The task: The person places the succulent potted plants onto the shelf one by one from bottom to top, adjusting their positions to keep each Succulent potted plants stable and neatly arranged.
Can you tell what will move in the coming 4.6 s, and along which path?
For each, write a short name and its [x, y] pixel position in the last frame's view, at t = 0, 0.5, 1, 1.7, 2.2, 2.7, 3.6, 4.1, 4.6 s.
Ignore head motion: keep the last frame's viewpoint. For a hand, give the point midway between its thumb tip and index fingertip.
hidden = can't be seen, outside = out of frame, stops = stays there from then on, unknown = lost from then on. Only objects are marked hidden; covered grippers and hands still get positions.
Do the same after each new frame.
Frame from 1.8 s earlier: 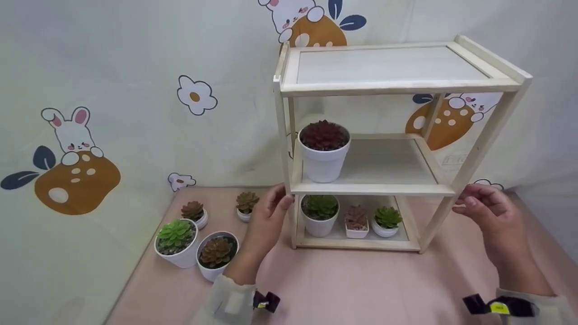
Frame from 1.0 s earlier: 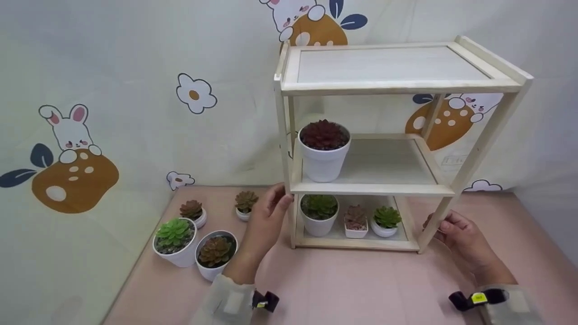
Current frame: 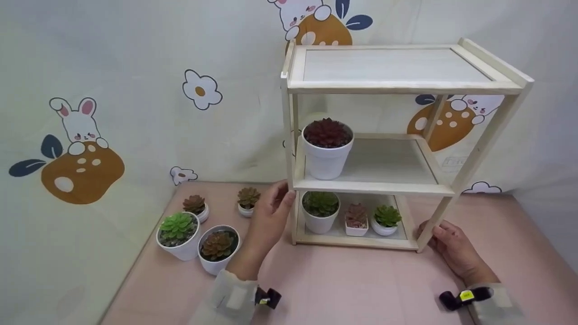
orange-brown succulent in large round white pot: [219, 249] [219, 249] [219, 249] [220, 249] [220, 248] [220, 248] [228, 248] [231, 246] [235, 246]
left hand: [291, 188] [284, 202] [252, 229] [216, 245] [210, 248] [210, 250] [221, 254] [225, 251] [229, 250]

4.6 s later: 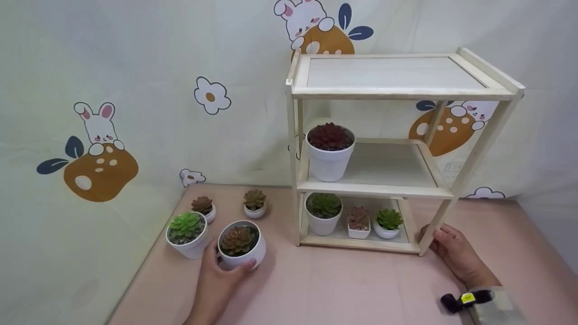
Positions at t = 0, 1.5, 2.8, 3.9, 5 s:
orange-brown succulent in large round white pot: [241, 245] [260, 246] [288, 237] [330, 222] [371, 202]
left hand: [235, 249] [253, 250] [282, 239] [322, 225] [362, 206]

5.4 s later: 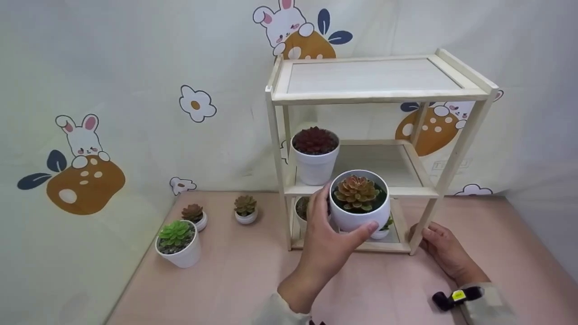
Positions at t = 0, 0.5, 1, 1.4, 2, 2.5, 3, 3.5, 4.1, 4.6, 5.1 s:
orange-brown succulent in large round white pot: [359, 201] [366, 193] [366, 187] [365, 182] [363, 177] [362, 173] [363, 168] [362, 163] stops
left hand: [352, 204] [358, 196] [357, 193] [355, 188] [353, 185] [351, 186] [351, 184] [355, 186] [357, 184] [357, 186] [352, 189]

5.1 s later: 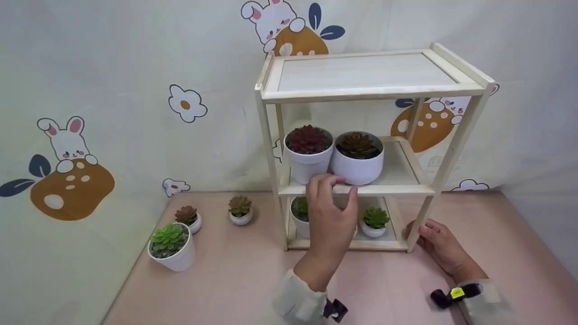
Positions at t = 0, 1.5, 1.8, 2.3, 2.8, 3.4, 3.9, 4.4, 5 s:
left hand: [347, 188] [288, 187] [273, 187] [261, 189] [245, 199] [237, 206] [236, 212] stops

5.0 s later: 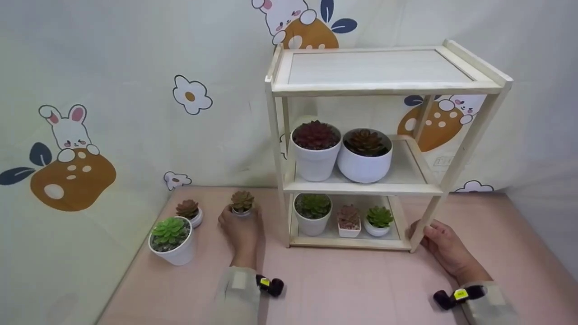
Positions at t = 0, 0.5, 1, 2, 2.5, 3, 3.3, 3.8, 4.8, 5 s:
yellow-green succulent in small white pot: [242, 203] [241, 203] [241, 201] [242, 198] [242, 194] [241, 189] [242, 185] [243, 179] [255, 182] [259, 185]
left hand: [241, 209] [241, 209] [240, 207] [242, 203] [241, 199] [241, 194] [242, 190] [243, 185] [253, 189] [258, 193]

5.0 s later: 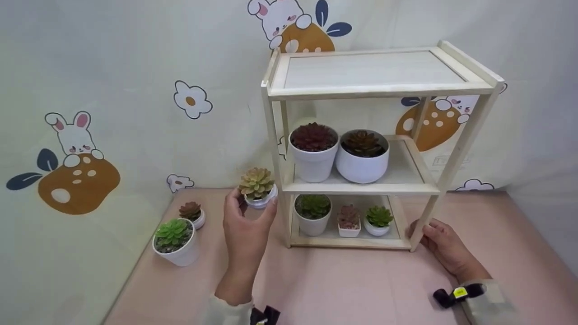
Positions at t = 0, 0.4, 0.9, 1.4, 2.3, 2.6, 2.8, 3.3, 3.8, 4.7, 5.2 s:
yellow-green succulent in small white pot: [258, 187] [269, 196] [300, 201] [339, 203] [382, 200] [392, 197] [394, 195] [401, 188] [409, 184] [413, 177] [413, 174]
left hand: [257, 195] [268, 203] [300, 208] [338, 209] [379, 208] [388, 204] [391, 202] [397, 196] [403, 192] [405, 188] [405, 185]

